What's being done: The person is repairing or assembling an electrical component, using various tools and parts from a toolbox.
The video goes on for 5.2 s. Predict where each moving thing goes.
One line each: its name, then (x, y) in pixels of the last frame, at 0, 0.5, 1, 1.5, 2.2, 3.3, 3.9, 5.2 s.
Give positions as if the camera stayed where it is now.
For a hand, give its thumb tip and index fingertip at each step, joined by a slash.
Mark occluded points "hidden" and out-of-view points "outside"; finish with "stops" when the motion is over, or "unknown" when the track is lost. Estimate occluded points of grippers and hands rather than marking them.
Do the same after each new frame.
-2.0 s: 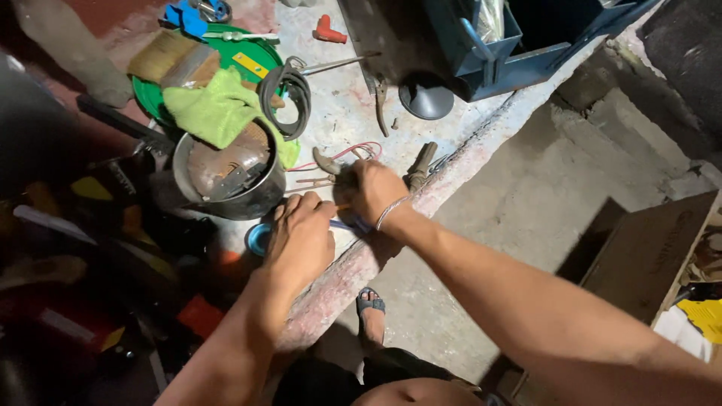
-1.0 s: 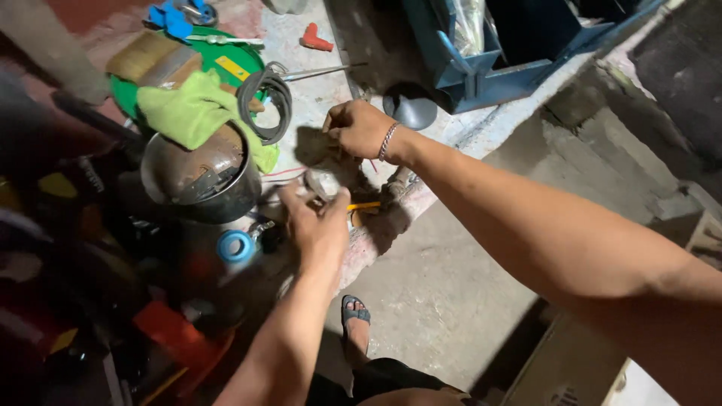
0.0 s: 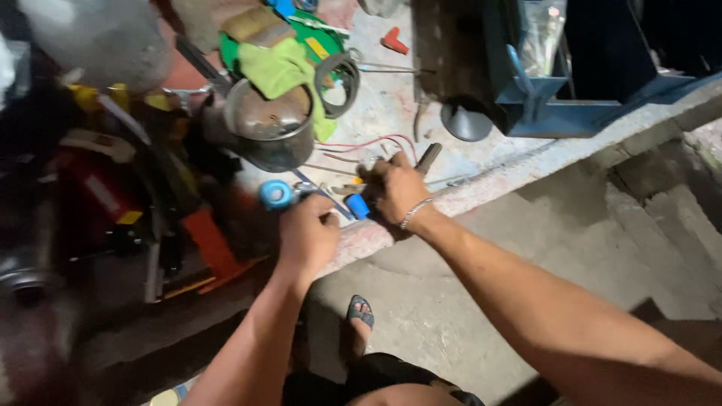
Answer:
metal pliers half: (345, 155) (345, 155) (345, 155) (345, 155) (345, 155) hidden (382, 140) (367, 130)
blue pen: (320, 194) (320, 194) (312, 170) (385, 127) (396, 111) (442, 82) (589, 3) hidden
yellow pencil: (357, 180) (401, 187) (392, 180) (384, 174) (400, 138) (443, 109) (579, 21) hidden
bundle of dark metal tools: (428, 160) (428, 160) (428, 160) (428, 160) (413, 124) (446, 140) (574, 69) hidden
left hand: (332, 212)/(329, 205) (312, 202)/(278, 167) (298, 200)/(286, 186) (309, 199)/(289, 170) (319, 185)/(316, 177) (347, 182)/(350, 174) (367, 159)/(362, 157) (369, 147)/(367, 155)
right hand: (376, 193)/(374, 178) (335, 199)/(342, 175) (371, 185)/(373, 176) (409, 163)/(409, 165) (413, 160)/(410, 164) (426, 134)/(426, 139) (548, 51)/(551, 49) (566, 72)/(570, 66)

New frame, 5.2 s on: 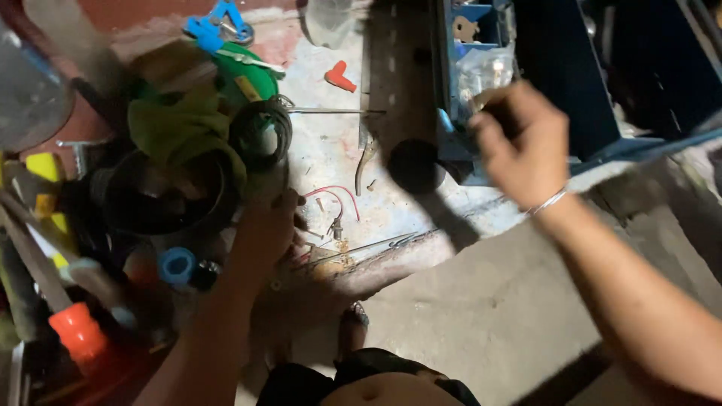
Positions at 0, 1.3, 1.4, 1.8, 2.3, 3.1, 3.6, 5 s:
metal pliers half: (282, 189) (296, 195) (300, 196) (312, 212) (299, 197) (307, 216) (304, 215) hidden
metal pliers half: (363, 164) (364, 198) (356, 201) (336, 211) (308, 197) (311, 221) (314, 213) hidden
blue pipe fitting: (273, 246) (273, 246) (273, 246) (273, 246) (273, 246) hidden hidden (287, 235)
small screw: (371, 185) (371, 185) (371, 185) (371, 185) (419, 180) (319, 208) (319, 209) hidden
left hand: (298, 198)/(301, 202) (302, 200)/(314, 200) (306, 208)/(319, 201) (312, 213)/(327, 211) (314, 208)/(315, 200) (317, 222)/(326, 220) (322, 231)/(323, 232) (292, 240)/(288, 220)
right hand: (480, 116)/(483, 110) (377, 199)/(371, 196) (368, 202)/(365, 202) (345, 207)/(338, 209) (404, 180)/(412, 171) (326, 211)/(326, 211) (325, 212)/(328, 217) (330, 242)/(325, 213)

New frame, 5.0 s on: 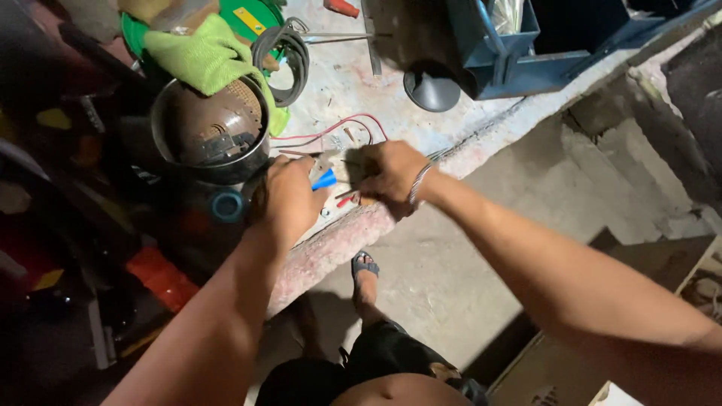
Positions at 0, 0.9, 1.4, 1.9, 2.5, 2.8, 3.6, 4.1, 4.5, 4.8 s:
metal pliers half: hidden (321, 160) (369, 129) (442, 61) outside outside hidden hidden hidden hidden
metal pliers half: hidden (325, 164) (377, 136) (449, 67) outside hidden hidden hidden hidden hidden
blue pipe fitting: (324, 180) (351, 201) hidden hidden (142, 121) stops
hacksaw blade: (372, 41) (372, 41) (372, 41) (372, 41) (372, 41) (372, 41) (376, 24) (377, 17) (441, 52) (469, 49)
left hand: (319, 189)/(314, 167) (317, 125)/(340, 151) (356, 100)/(383, 100) (433, 76)/(433, 85) (536, 54)/(516, 29) (523, 74)/(505, 54) (356, 139)/(352, 131) (361, 128)/(357, 122) (409, 91)/(402, 101) (433, 54)/(399, 54)
right hand: (359, 191)/(353, 161) (411, 119)/(399, 117) (412, 108)/(373, 131) (515, 33)/(500, 39) (505, 10)/(500, 10) outside (365, 37)/(391, 30) (392, 61)/(394, 70) (463, 125)/(485, 127) (510, 142)/(533, 140)

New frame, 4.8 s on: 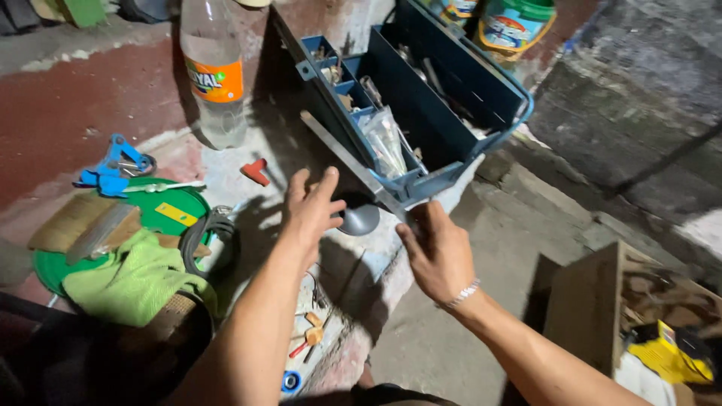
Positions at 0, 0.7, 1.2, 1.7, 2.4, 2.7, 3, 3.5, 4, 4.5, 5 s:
coiled dark cable: (210, 248) (210, 248) (210, 248) (210, 248) (210, 248) (210, 248) (210, 248) (210, 248) (210, 248) (210, 248) (175, 227)
hacksaw blade: (352, 165) (438, 124) hidden hidden hidden hidden hidden hidden hidden hidden hidden
long thin metal rod: (250, 172) (252, 182) (278, 237) (208, 271) hidden hidden hidden hidden hidden hidden hidden
left hand: (330, 171)/(312, 171) (289, 222)/(289, 211) (281, 234)/(284, 232) (138, 212)/(105, 166) outside outside outside outside outside/(30, 394) (159, 303)/(156, 285) (89, 220)/(45, 169)
right hand: (400, 226)/(419, 220) (438, 138)/(447, 123) (325, 238)/(339, 235) (319, 282)/(322, 290) outside outside outside outside outside (199, 302)/(202, 309) (188, 253)/(175, 219)

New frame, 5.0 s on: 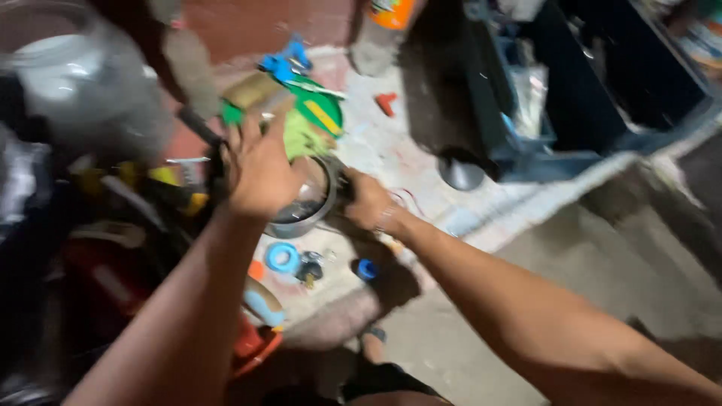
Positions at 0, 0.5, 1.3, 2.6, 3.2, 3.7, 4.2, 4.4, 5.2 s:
green cloth: (298, 135) (245, 97) (370, 112) (694, 393) outside hidden hidden hidden hidden
coiled dark cable: (336, 180) (388, 129) (429, 122) outside hidden hidden hidden hidden hidden
left hand: (306, 160)/(287, 115) (210, 92)/(206, 102) (356, 83)/(371, 74) (710, 355)/(702, 351) outside unknown
right hand: (345, 203)/(340, 173) (432, 115)/(410, 126) (446, 117)/(442, 134) outside outside unknown

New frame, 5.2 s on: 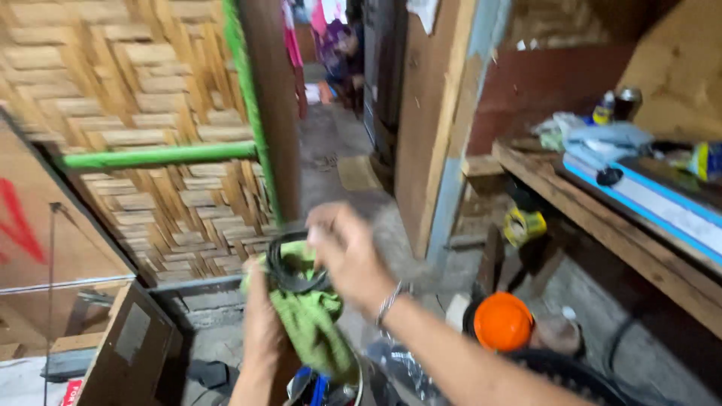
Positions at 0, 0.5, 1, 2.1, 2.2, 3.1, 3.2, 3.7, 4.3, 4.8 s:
green cloth: (307, 316) (327, 313) (300, 318) (261, 313) (255, 317) (231, 283) (221, 261) (311, 315) (243, 263) (272, 295)
coiled dark cable: (300, 262) (326, 268) (295, 231) (335, 291) (327, 276) (284, 286) (277, 291) (322, 241) (317, 278) hidden
left hand: (253, 263)/(281, 254) (287, 254)/(309, 267) (267, 246)/(289, 244) (232, 286)/(249, 283) (201, 295)/(239, 288) (171, 260)/(221, 248) (205, 254)/(242, 251) (264, 285)/(302, 269) (193, 242)/(228, 246) (294, 279)/(314, 292)
right hand: (317, 224)/(316, 213) (320, 227)/(328, 237) (308, 246)/(303, 246) (325, 279)/(336, 257) (326, 274)/(332, 248) (276, 289)/(287, 257) (266, 295)/(275, 271) (340, 198)/(331, 203) (321, 278)/(318, 266) (306, 275)/(302, 255)

